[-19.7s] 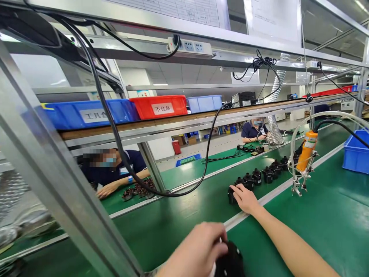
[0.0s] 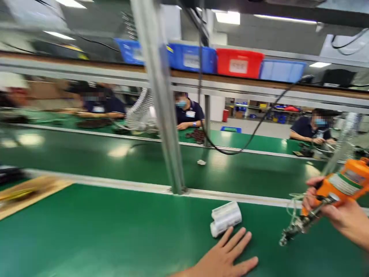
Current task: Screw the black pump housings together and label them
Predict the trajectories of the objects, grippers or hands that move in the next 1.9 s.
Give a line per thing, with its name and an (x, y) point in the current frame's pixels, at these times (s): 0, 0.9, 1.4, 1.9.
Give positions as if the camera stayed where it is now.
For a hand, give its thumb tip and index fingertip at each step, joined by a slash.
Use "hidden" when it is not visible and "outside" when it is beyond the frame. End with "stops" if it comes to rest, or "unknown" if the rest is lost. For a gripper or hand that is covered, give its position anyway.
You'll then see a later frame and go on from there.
left hand: outside/(261, 263) (245, 270)/(260, 254) unknown
right hand: (319, 204)/(312, 186) (320, 202)/(312, 182) (325, 205)/(313, 182) (327, 204)/(313, 183)

